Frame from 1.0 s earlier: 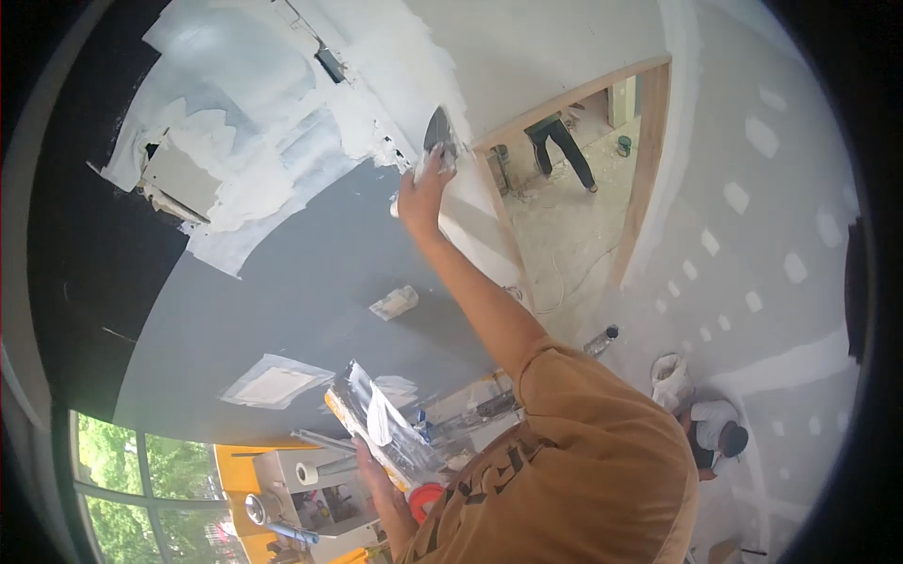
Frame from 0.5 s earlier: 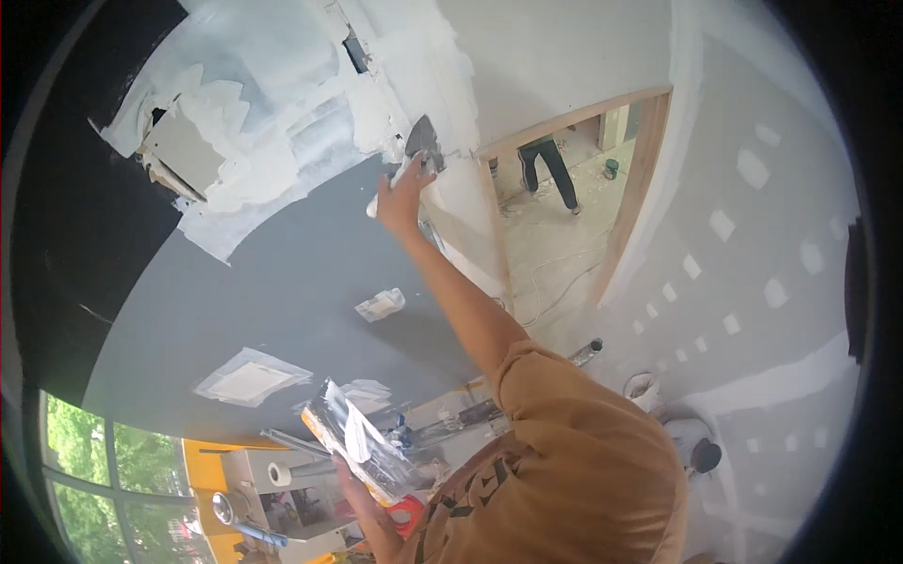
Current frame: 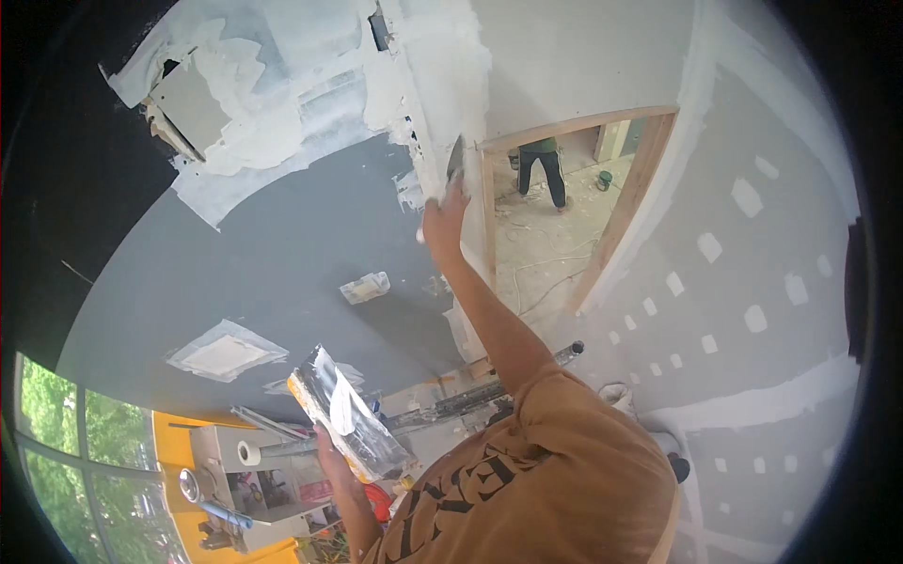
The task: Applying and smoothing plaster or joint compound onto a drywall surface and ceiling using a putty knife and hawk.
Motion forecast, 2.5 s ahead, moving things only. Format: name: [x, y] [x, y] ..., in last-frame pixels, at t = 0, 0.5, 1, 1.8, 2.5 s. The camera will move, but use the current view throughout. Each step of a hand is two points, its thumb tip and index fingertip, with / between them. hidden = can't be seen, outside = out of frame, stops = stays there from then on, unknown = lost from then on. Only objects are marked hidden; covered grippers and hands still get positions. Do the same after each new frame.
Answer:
metal putty knife with white handle: [450, 173] [434, 153] [445, 209] [436, 203] [415, 218]
rectangular steel plastering trowel: [346, 415] [344, 420] [351, 403] [342, 430] [340, 436]
left hand: [315, 421]/[332, 403] [316, 430]/[332, 411] [322, 413]/[340, 394] [315, 439]/[332, 418] [314, 442]/[329, 424]
right hand: [430, 200]/[454, 171] [408, 182]/[441, 154] [435, 229]/[441, 199] [428, 221]/[442, 196] [418, 228]/[423, 201]

